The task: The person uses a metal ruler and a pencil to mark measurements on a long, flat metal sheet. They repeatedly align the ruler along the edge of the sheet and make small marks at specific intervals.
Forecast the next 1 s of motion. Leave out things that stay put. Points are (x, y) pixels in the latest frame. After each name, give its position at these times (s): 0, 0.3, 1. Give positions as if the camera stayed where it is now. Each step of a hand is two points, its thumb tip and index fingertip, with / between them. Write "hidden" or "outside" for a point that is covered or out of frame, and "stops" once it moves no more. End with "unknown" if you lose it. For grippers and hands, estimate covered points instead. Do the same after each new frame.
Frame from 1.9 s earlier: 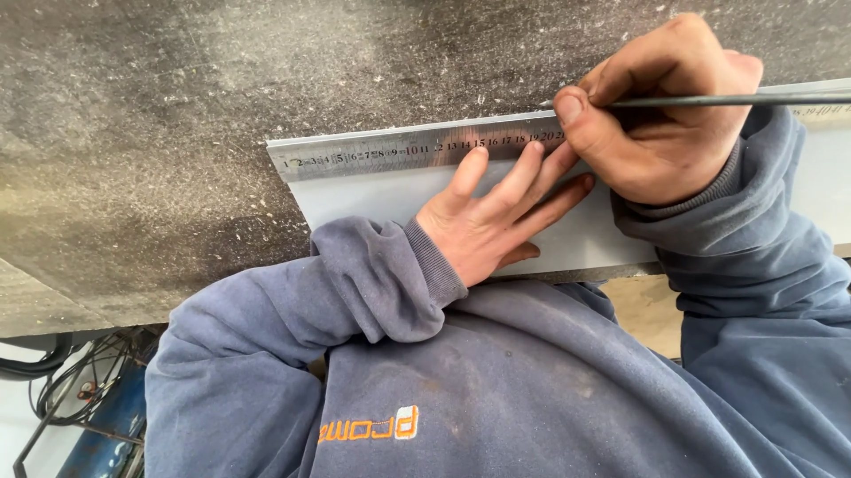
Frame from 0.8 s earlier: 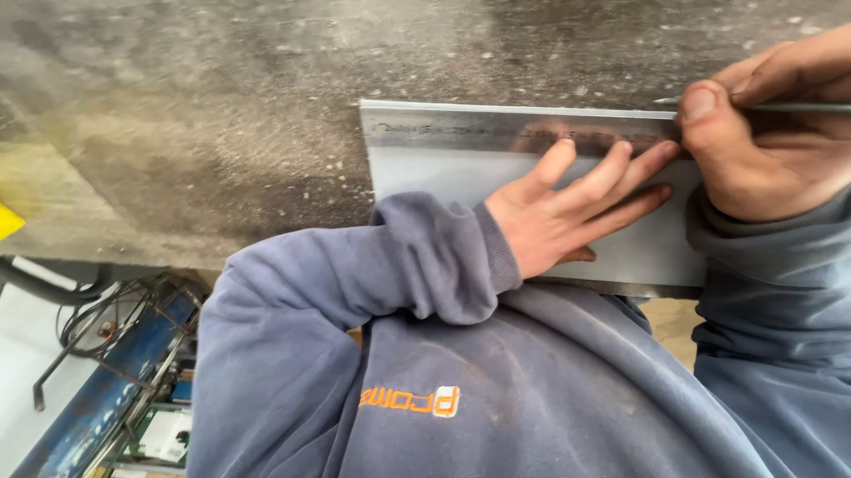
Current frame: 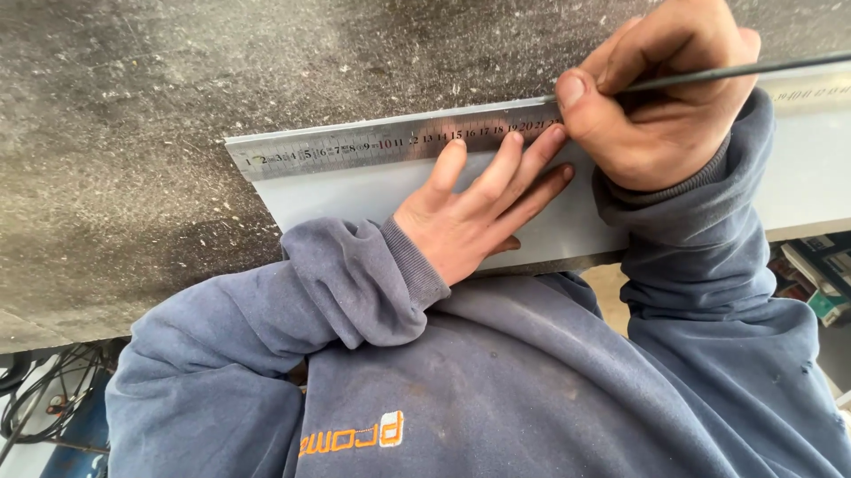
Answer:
thin metal scriber: (705, 76) (710, 74) (837, 109)
right hand: (575, 84)/(624, 80) (583, 82)/(624, 89) outside

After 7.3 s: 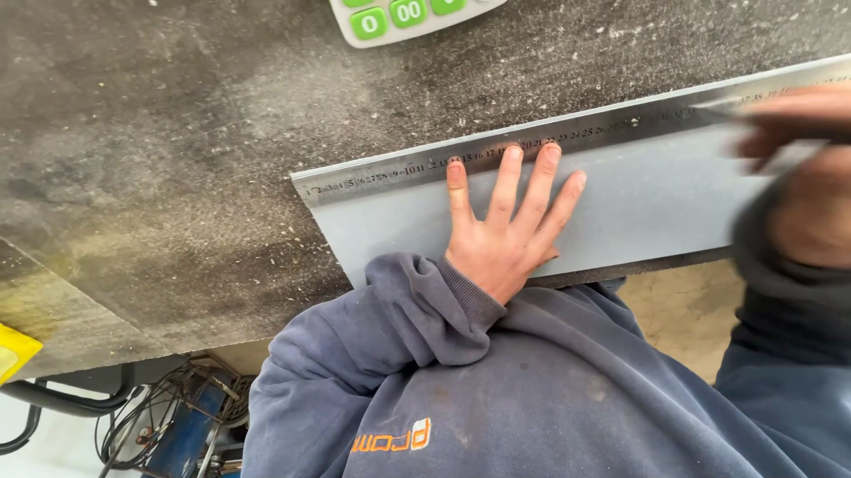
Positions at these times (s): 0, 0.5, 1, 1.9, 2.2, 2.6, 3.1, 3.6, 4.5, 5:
thin metal scriber: hidden (661, 105) (666, 89) (630, 95) (629, 96) (625, 97) (621, 102) (616, 101) (541, 90) (684, 105)
left hand: (551, 247)/(581, 174) (547, 212)/(567, 169) (549, 224)/(567, 177) (539, 212)/(563, 165) (540, 213)/(562, 166) (539, 212)/(561, 165) (538, 211)/(561, 165) (538, 212)/(556, 165) (553, 232)/(575, 176) (547, 224)/(580, 165)

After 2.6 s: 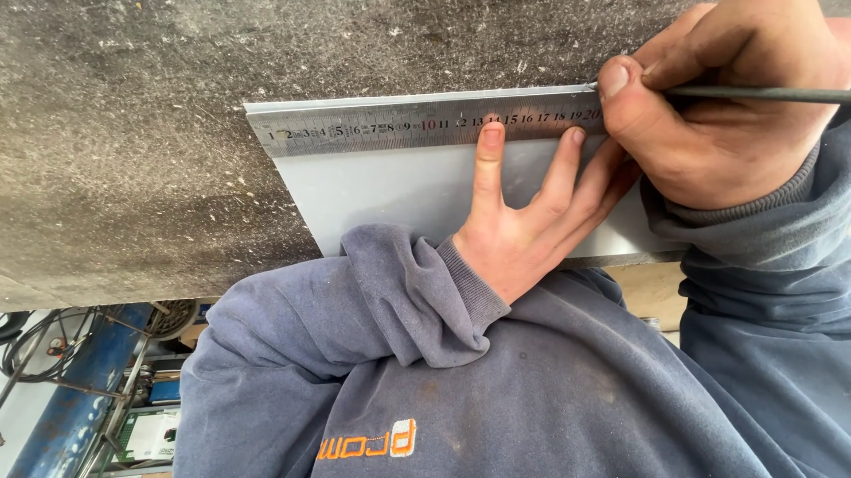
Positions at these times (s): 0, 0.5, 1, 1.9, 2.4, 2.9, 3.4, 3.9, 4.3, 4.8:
thin metal scriber: (745, 93) (738, 99) (728, 95) (669, 74) outside outside outside (841, 76) (828, 79) (825, 70)
left hand: (577, 209)/(617, 159) (575, 208)/(617, 159) (574, 209)/(610, 158) (590, 235)/(631, 175) (587, 227)/(647, 165) (594, 213)/(644, 164) (594, 213)/(641, 160) (593, 208)/(636, 155) stops
right hand: (622, 76)/(672, 83) (617, 78)/(676, 85) (618, 75)/(662, 81) (618, 51)/outside (825, 161)/(796, 15) (691, 68)/(765, 54) (664, 69)/(727, 73) (665, 71)/(718, 77) (661, 72)/(718, 78) (664, 64)/(719, 61)

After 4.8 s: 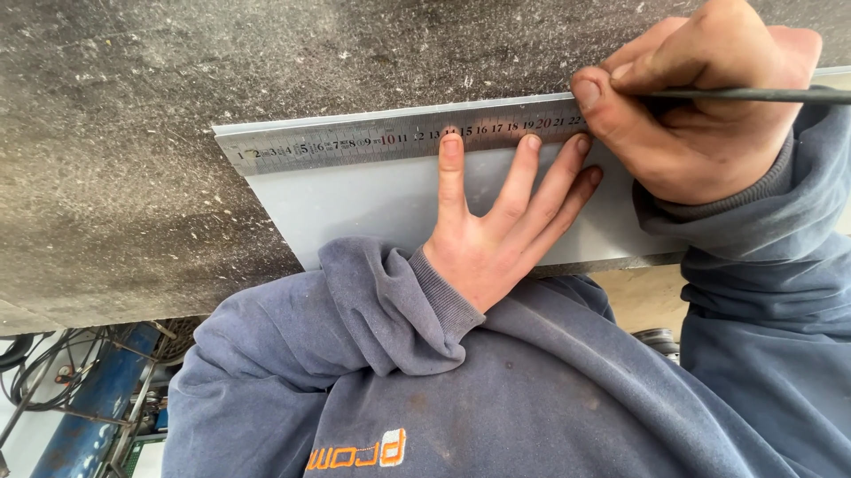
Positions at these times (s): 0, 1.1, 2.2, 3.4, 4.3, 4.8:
thin metal scriber: (731, 94) (725, 112) (718, 127) (797, 53) (764, 82) (749, 86)
left hand: (546, 219)/(581, 166) (551, 219)/(580, 168) (549, 229)/(596, 170) (585, 230)/(625, 165) (579, 219)/(610, 168) (578, 214)/(609, 164)
right hand: (597, 88)/(642, 86) (591, 97)/(644, 102) (622, 80)/(666, 53) (619, 85)/(677, 66) (613, 86)/(662, 88) (620, 84)/(657, 88)

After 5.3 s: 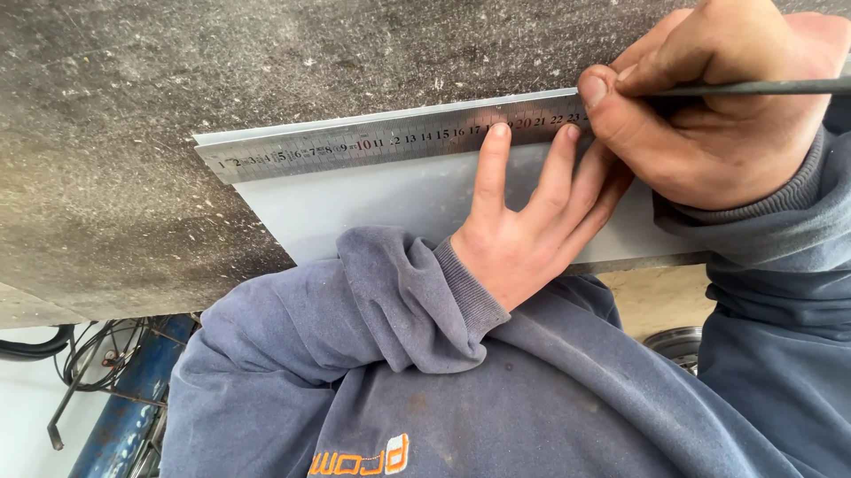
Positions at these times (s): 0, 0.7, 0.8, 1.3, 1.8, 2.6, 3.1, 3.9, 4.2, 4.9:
thin metal scriber: (738, 88) (728, 86) (726, 89) (732, 84) (731, 89) (616, 91) outside outside outside (843, 89)
left hand: (578, 213)/(607, 163) (575, 210)/(605, 160) (576, 209)/(606, 160) (578, 209)/(611, 155) (579, 214)/(611, 158) (591, 232)/(643, 167) (595, 226)/(650, 169) (601, 214)/(646, 165) (599, 216)/(643, 170) (594, 216)/(640, 170)
right hand: (603, 83)/(644, 88) (600, 80)/(648, 87) (601, 81)/(649, 89) (609, 78)/(653, 85) (604, 83)/(646, 86) (573, 43)/outside (725, 70)/(748, 48) (660, 92)/(724, 89) (652, 90)/(714, 89) (650, 82)/(701, 87)

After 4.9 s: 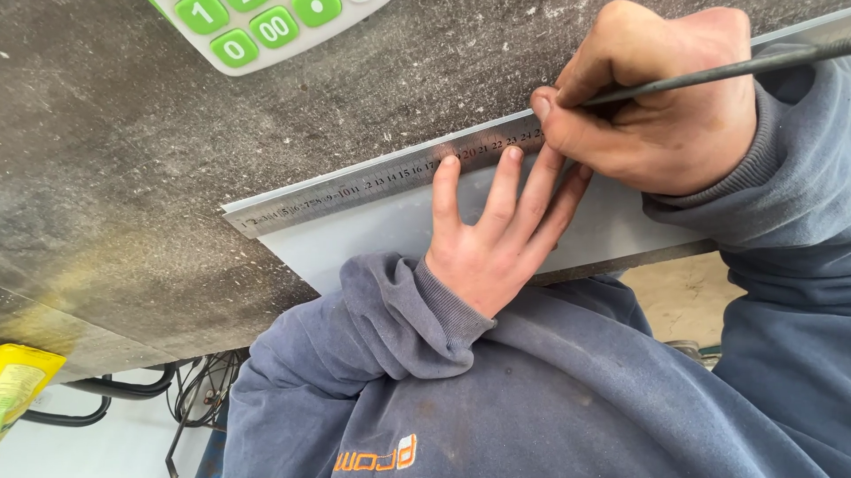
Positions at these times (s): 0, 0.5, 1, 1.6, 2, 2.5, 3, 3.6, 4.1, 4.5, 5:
thin metal scriber: (698, 77) (695, 79) (693, 86) (681, 92) (667, 101) (664, 100) (673, 86) (421, 152) (774, 131) (744, 110) (699, 68)
left hand: (543, 215)/(574, 168) (546, 215)/(574, 167) (544, 214)/(574, 167) (542, 214)/(566, 165) (541, 217)/(563, 167) (539, 217)/(560, 167) (544, 226)/(571, 169) (539, 238)/(564, 175) (552, 249)/(573, 176) (574, 235)/(603, 173) (569, 226)/(600, 175)
right hand: (537, 98)/(578, 96) (545, 96)/(578, 92) (547, 94)/(584, 101) (551, 96)/(579, 103) (537, 106)/(572, 108) (542, 106)/(572, 106) (563, 90)/(606, 87) (398, 134)/(312, 102) (637, 108)/(611, 68) (565, 98)/(572, 84) (549, 104)/(594, 99)

